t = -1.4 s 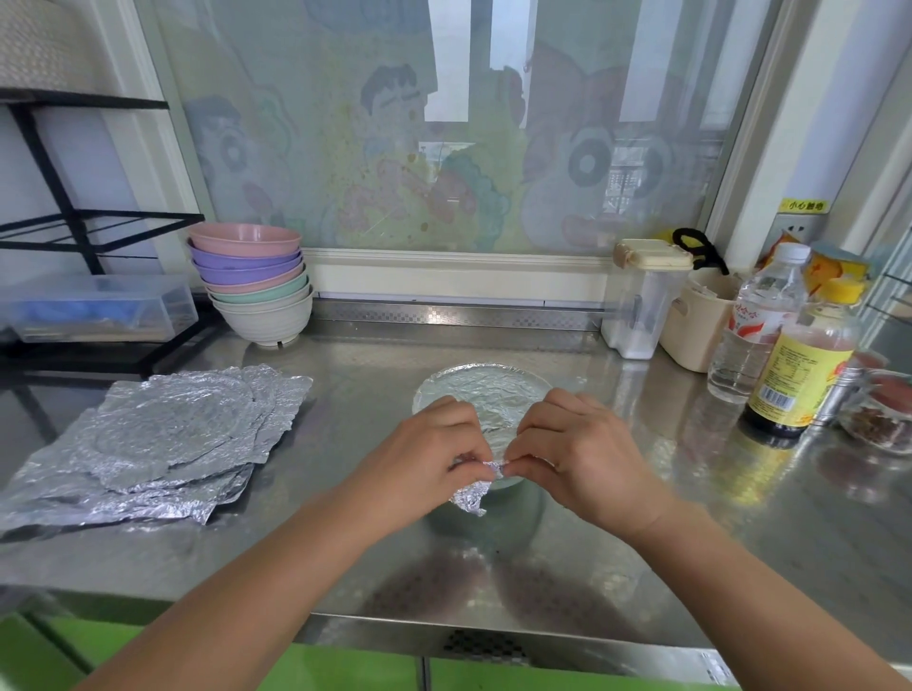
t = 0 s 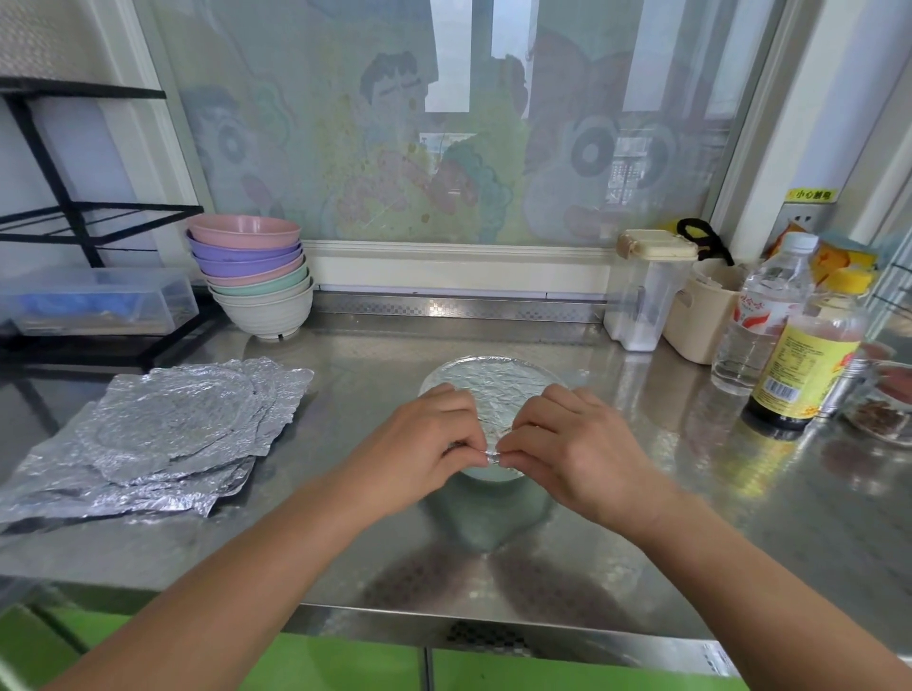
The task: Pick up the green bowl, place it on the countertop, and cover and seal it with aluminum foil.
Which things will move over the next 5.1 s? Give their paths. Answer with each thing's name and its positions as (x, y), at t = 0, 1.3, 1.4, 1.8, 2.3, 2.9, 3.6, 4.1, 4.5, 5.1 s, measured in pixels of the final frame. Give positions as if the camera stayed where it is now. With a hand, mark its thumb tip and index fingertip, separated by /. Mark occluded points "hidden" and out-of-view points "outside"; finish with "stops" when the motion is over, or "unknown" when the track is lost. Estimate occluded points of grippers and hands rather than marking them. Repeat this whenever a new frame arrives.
foil-covered green bowl: (490, 412) (500, 412) (500, 413) (503, 414) (505, 412) (508, 411) (512, 420) (515, 414) (545, 359) (561, 329)
left hand: (496, 452)/(480, 453) (507, 463)/(487, 444) (522, 467)/(502, 451) (518, 464)/(496, 448) (517, 468)/(494, 444) (525, 462)/(500, 442) (506, 463)/(462, 350) (514, 463)/(474, 363) (543, 387)/(514, 318) (558, 339)/(499, 284)
right hand: (499, 448)/(505, 442) (533, 439)/(539, 444) (526, 440)/(535, 445) (534, 442)/(539, 442) (538, 443)/(543, 443) (535, 442)/(538, 441) (567, 449)/(577, 356) (558, 465)/(569, 389) (574, 398)/(588, 343) (588, 354)/(604, 322)

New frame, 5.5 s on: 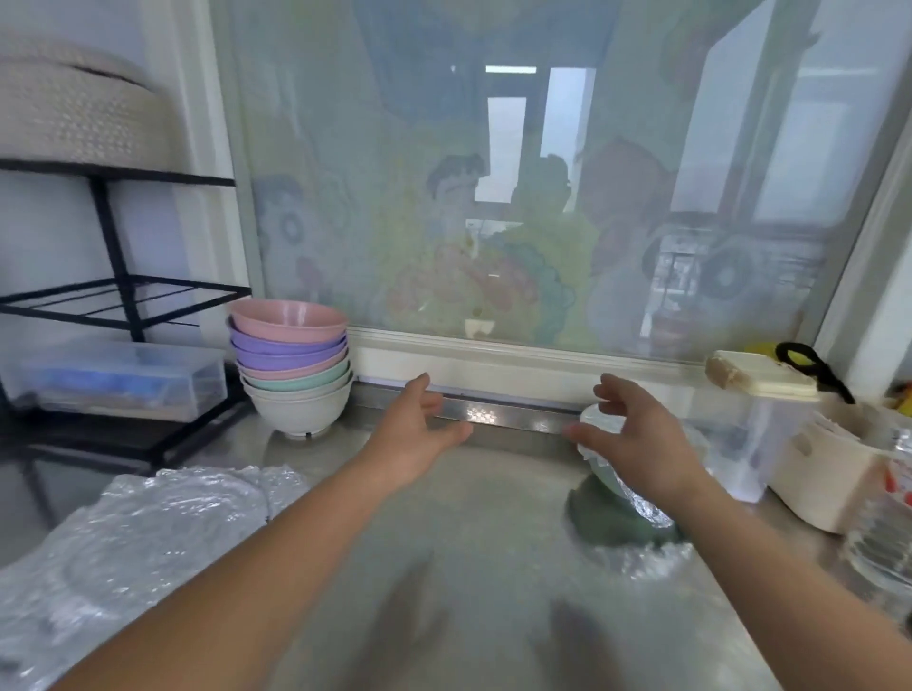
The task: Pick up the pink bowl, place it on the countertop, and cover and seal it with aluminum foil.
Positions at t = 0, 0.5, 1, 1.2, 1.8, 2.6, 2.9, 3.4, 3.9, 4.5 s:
pink bowl with food: (289, 321) (289, 321) (276, 318) (276, 303) (371, 434) outside (572, 672) outside stops
left hand: (470, 426)/(427, 373) (261, 348)/(245, 314) (202, 362)/(219, 338) (191, 353)/(207, 331) (267, 370)/(311, 386) (460, 587)/(476, 589) (459, 592)/(482, 583) (344, 555)/(348, 565) (83, 564)/(75, 540) (81, 594)/(69, 536)
right hand: (565, 432)/(598, 377) (313, 343)/(328, 305) (298, 330)/(297, 327) (300, 316)/(302, 314) (440, 455)/(438, 449) (656, 690)/(636, 625) (648, 579)/(651, 630) (640, 504)/(668, 591) (269, 519)/(290, 562) (236, 544)/(261, 534)

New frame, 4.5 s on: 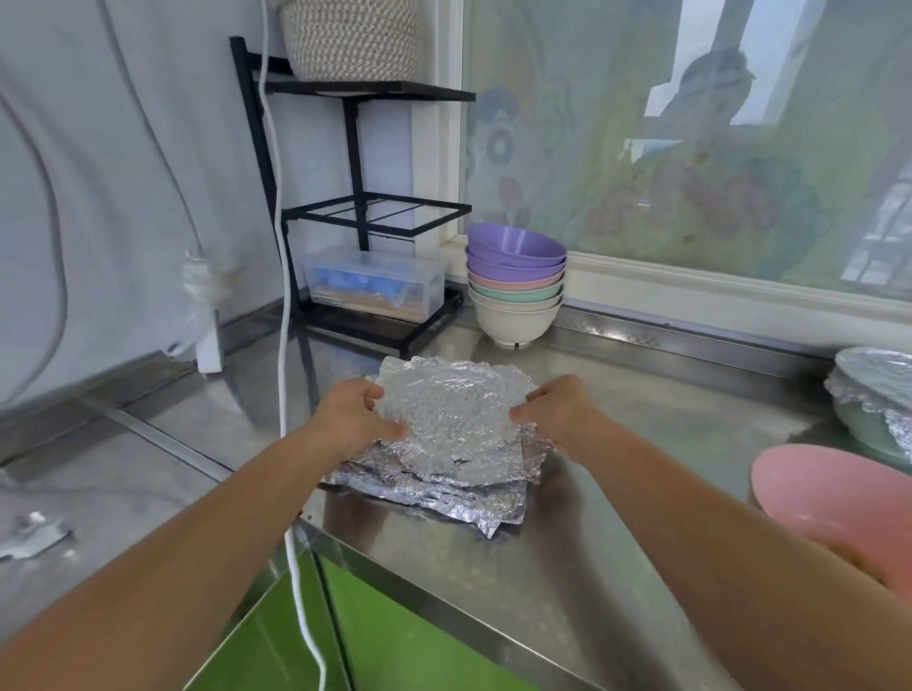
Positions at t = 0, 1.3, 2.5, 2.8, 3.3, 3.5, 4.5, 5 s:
small ragged foil sheet: (453, 416) outside (863, 529) (873, 536) (879, 516) (830, 463) (362, 352) (333, 367)
square foil sheet with a tear: (533, 449) (533, 449) (533, 449) (533, 449) (533, 449) (533, 449) (533, 449) (443, 408)
left hand: (408, 435)/(385, 394) (792, 414)/(776, 465) (749, 435)/(741, 463) (824, 418)/(778, 397) (819, 444)/(760, 399) (773, 410)/(705, 384) (317, 354)/(317, 364) (327, 379)/(285, 346)
right hand: (505, 421)/(522, 417) outside outside outside outside outside (452, 447)/(508, 400) (481, 443)/(513, 410)

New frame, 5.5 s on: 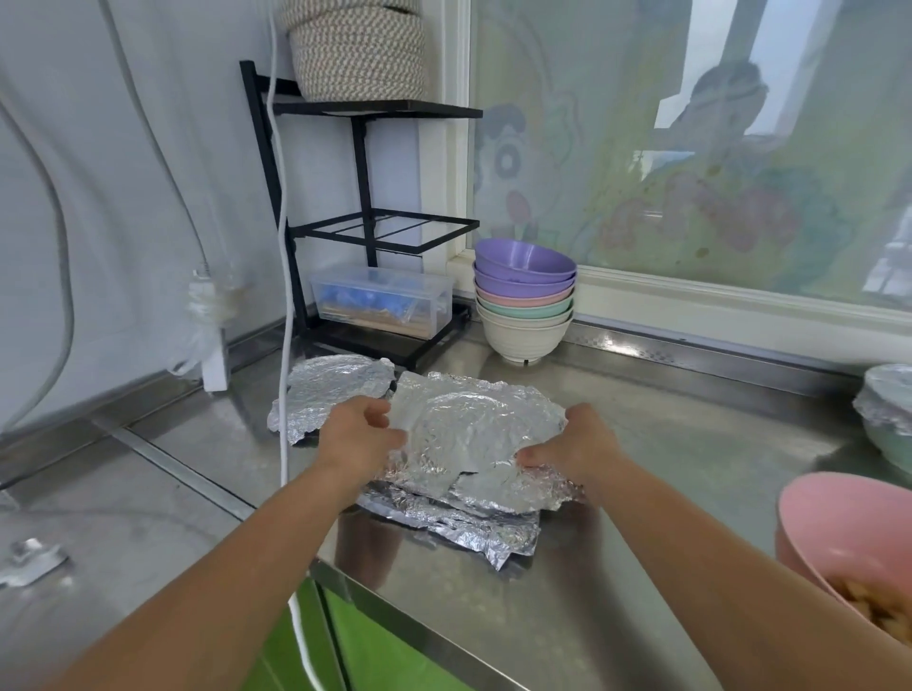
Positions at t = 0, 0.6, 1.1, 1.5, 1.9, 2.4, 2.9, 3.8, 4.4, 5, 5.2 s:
square foil sheet with a tear: (475, 432) (554, 415) (556, 409) (779, 463) (908, 555) outside outside outside outside outside outside
left hand: (404, 434)/(387, 407) (497, 403)/(482, 411) (496, 373)/(506, 374) (671, 446)/(671, 428) (788, 501)/(817, 504) outside/(902, 465) outside/(875, 483) (734, 527)/(813, 486) (864, 497)/(835, 476) (805, 362)/(816, 424) (793, 449)/(776, 485)
right hand: (508, 462)/(561, 428) (634, 409)/(637, 417) (633, 421)/(615, 437) outside outside outside outside outside outside outside outside

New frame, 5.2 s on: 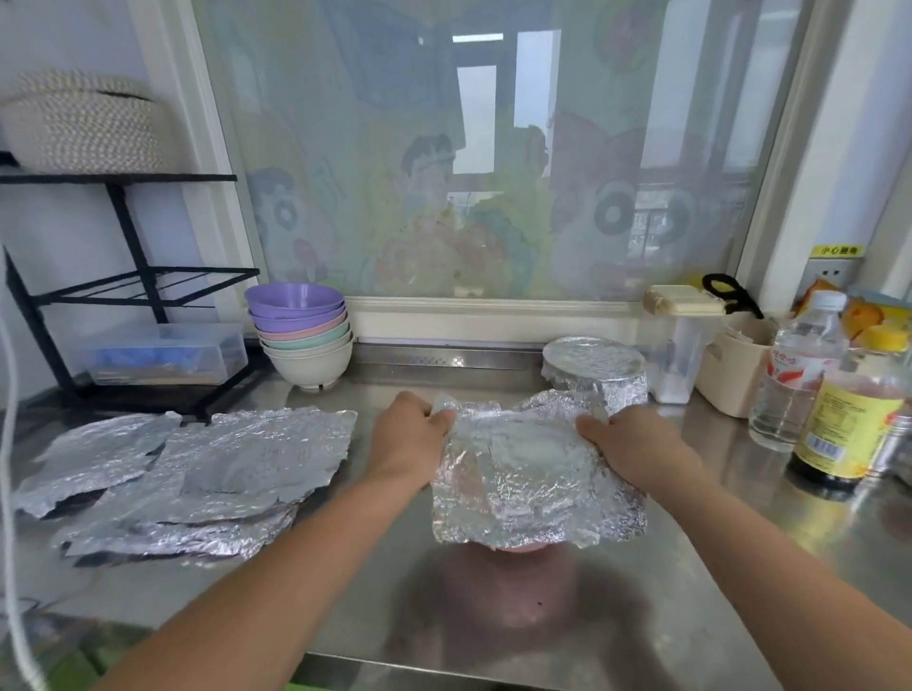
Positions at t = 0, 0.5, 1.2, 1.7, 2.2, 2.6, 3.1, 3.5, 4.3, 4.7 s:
square foil sheet with a tear: (530, 470) (524, 373) (527, 468) (519, 487) (531, 481) (529, 481) (524, 474) (522, 473) (520, 470) (535, 473)
left hand: (446, 405)/(436, 431) (463, 357)/(446, 347) (396, 448)/(443, 456) (520, 445)/(511, 416) (551, 451)/(507, 411) (564, 517)/(511, 421) (496, 437)/(477, 418) (551, 543)/(498, 415) (556, 539)/(486, 420) (590, 514)/(496, 407)
right hand: (580, 411)/(604, 450) (589, 353)/(604, 376) (654, 424)/(594, 422) (538, 447)/(538, 421) (557, 437)/(569, 458) (529, 443)/(533, 417) (559, 419)/(542, 421) (528, 550)/(533, 424) (560, 439)/(562, 426) (512, 405)/(505, 399)

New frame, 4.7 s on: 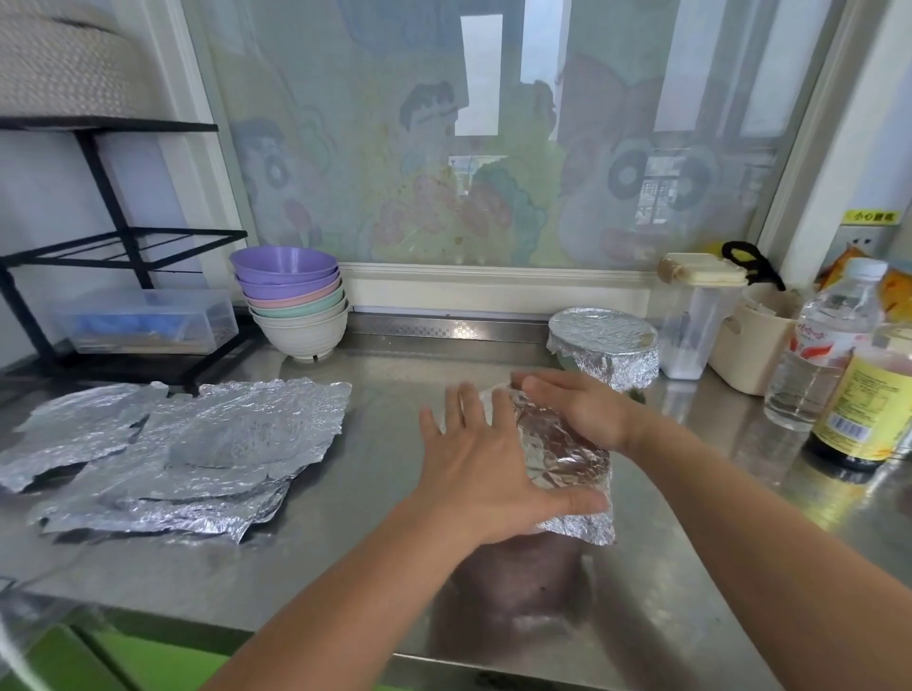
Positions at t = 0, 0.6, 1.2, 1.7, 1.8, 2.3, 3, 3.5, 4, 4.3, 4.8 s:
square foil sheet with a tear: (542, 453) (534, 469) (528, 468) (526, 468) (522, 469) (535, 464) (535, 465) (545, 465) (539, 464) (540, 463) (551, 462)
left hand: (603, 500)/(501, 382) (515, 434)/(444, 378) (480, 387)/(462, 396) (471, 411)/(469, 412) (460, 405)/(470, 410) (488, 413)/(440, 404) (540, 433)/(484, 416) (519, 418)/(452, 411) (494, 383)/(474, 386) (474, 407)/(493, 409) (502, 427)/(470, 417)
right hand: (519, 380)/(510, 373) (587, 369)/(585, 398) (569, 381)/(567, 386) (562, 393)/(560, 422) (568, 402)/(567, 423) (562, 381)/(548, 393) (531, 411)/(540, 410) (532, 401)/(539, 396) (541, 379)/(564, 362) (561, 381)/(557, 393) (566, 380)/(555, 414)

